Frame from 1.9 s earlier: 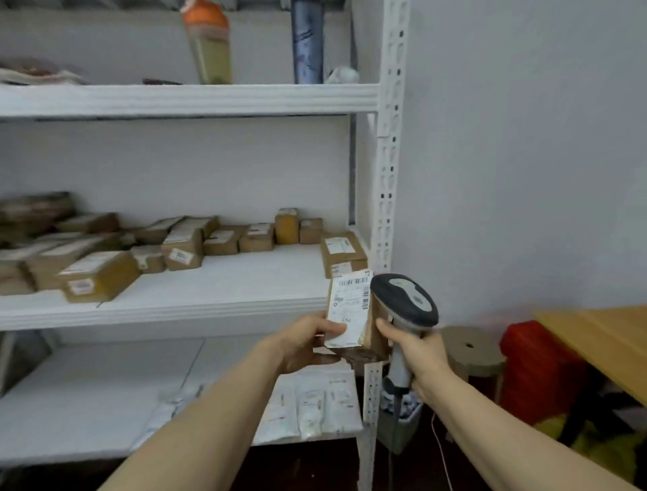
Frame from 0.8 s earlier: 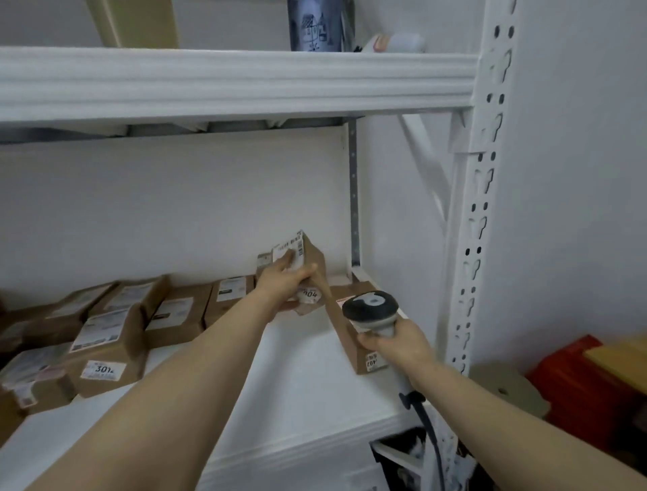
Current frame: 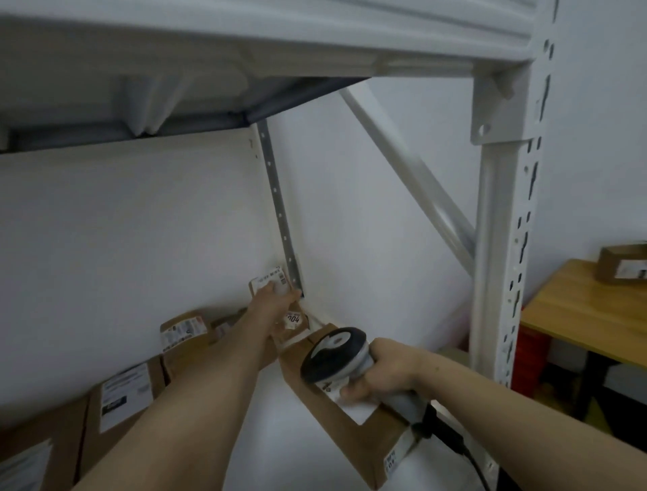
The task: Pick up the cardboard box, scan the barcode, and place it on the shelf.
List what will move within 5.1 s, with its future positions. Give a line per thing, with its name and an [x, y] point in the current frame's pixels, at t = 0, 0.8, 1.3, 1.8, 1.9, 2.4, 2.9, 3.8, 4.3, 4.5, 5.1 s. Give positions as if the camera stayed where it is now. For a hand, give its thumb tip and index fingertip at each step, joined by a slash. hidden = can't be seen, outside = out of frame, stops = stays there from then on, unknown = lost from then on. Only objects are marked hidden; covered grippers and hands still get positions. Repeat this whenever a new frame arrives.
handheld barcode scanner: [352, 370] [361, 357] [355, 359] [390, 400] [447, 442] outside outside outside outside outside outside
left hand: [302, 289]/[273, 285] [300, 328]/[306, 291] [289, 315]/[288, 283] [305, 351]/[292, 333] [332, 383]/[320, 360] outside outside outside outside outside outside
right hand: [341, 395]/[344, 377] [345, 383]/[350, 376] [341, 384]/[346, 373] [372, 435]/[372, 407] [427, 486]/[432, 473] outside unknown

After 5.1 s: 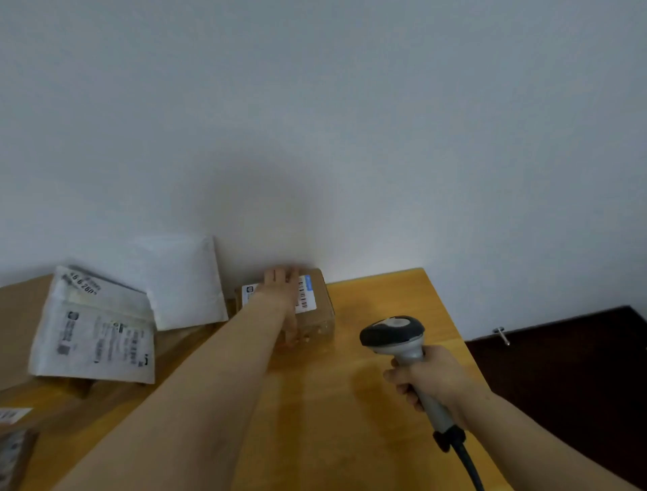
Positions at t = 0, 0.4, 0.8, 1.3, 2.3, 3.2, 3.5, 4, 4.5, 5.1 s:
handheld barcode scanner: [404, 352] [411, 394] [393, 450] [385, 490] outside outside outside hidden hidden hidden
cardboard box with blue-white label and red mark: [288, 307] [329, 423] [340, 467] [218, 433] [189, 462] outside outside hidden hidden hidden
left hand: [296, 340]/[292, 264] [361, 417]/[295, 377] [334, 489]/[311, 449] outside/[213, 470] outside outside outside unknown
right hand: [390, 383]/[396, 379] [382, 415]/[391, 409] [362, 490]/[377, 456] outside outside outside outside unknown

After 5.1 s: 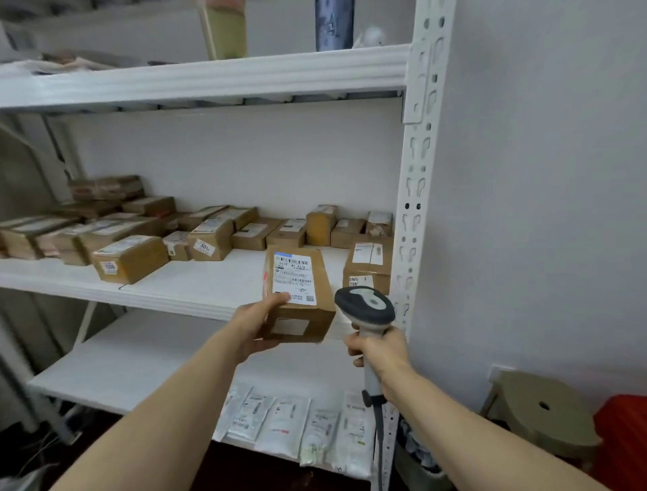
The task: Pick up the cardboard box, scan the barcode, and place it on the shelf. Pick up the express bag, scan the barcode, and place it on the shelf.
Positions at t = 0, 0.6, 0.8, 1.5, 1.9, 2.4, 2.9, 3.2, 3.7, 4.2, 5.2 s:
handheld barcode scanner: [368, 324] [357, 279] [357, 273] [363, 299] [492, 406] outside hidden hidden hidden hidden hidden
cardboard box with blue-white label and red mark: [297, 294] [315, 263] [326, 257] [329, 249] stops
left hand: [289, 297]/[283, 304] [305, 257]/[304, 262] [315, 248]/[313, 257] [325, 265]/[310, 267] [411, 330]/[380, 318] outside unknown
right hand: [347, 344]/[353, 331] [339, 287]/[346, 284] [341, 281]/[348, 277] [345, 308]/[352, 305] [459, 419]/[470, 417] outside unknown

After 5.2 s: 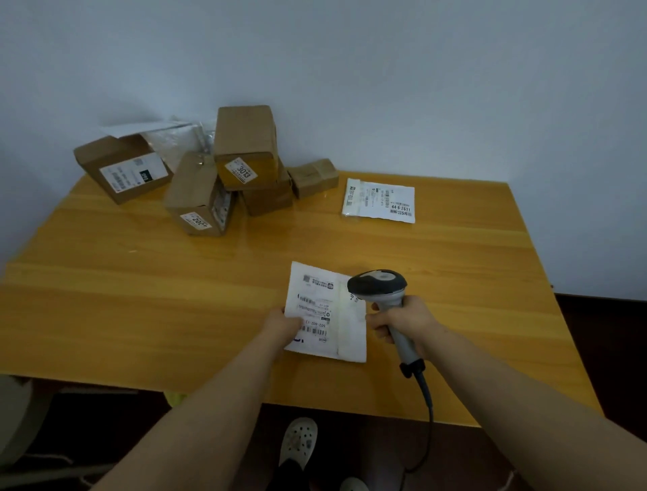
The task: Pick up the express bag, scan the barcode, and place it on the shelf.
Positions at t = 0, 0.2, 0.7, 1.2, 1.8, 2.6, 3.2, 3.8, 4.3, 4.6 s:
handheld barcode scanner: [386, 302] [372, 290] [325, 282] [313, 292] [309, 297] outside hidden hidden hidden hidden
wide white express bag with blue mark: [327, 312] [305, 282] [217, 217] [192, 214] [194, 256] outside hidden hidden hidden hidden
left hand: [298, 323]/[294, 314] [269, 301]/[271, 281] [191, 272]/[189, 249] [167, 277]/[164, 248] [138, 323]/[130, 294] outside unknown
right hand: [368, 324]/[376, 316] [351, 312]/[357, 306] [295, 316]/[307, 315] [276, 331]/[295, 330] [267, 345]/[283, 333] outside unknown

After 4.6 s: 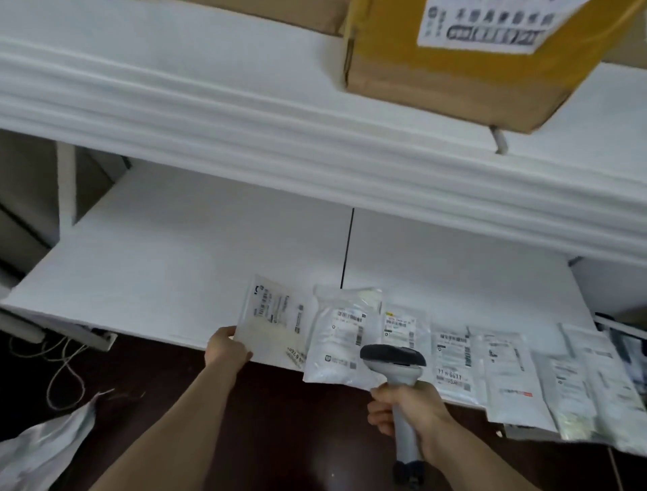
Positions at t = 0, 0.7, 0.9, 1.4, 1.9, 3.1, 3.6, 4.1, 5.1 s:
handheld barcode scanner: [398, 379] [520, 434] outside hidden hidden hidden hidden hidden hidden
left hand: [244, 354]/[236, 332] [353, 377]/[348, 377] [484, 427]/[492, 419] unknown
right hand: [371, 400]/[374, 403] [479, 457]/[486, 460] outside unknown

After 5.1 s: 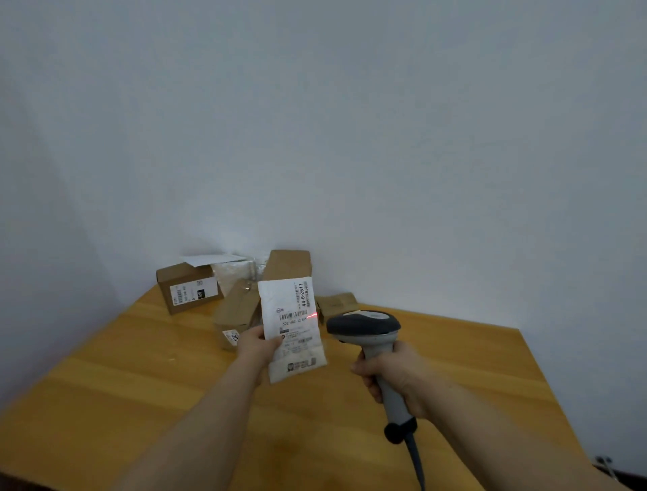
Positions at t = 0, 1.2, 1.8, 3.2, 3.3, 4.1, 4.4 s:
handheld barcode scanner: [374, 346] [330, 355] [298, 469] hidden hidden hidden hidden
narrow white express bag: [292, 328] [249, 342] outside hidden hidden hidden hidden
left hand: [280, 343]/[279, 335] [237, 357]/[237, 349] outside unknown
right hand: [348, 373]/[363, 372] [302, 381]/[314, 380] outside unknown

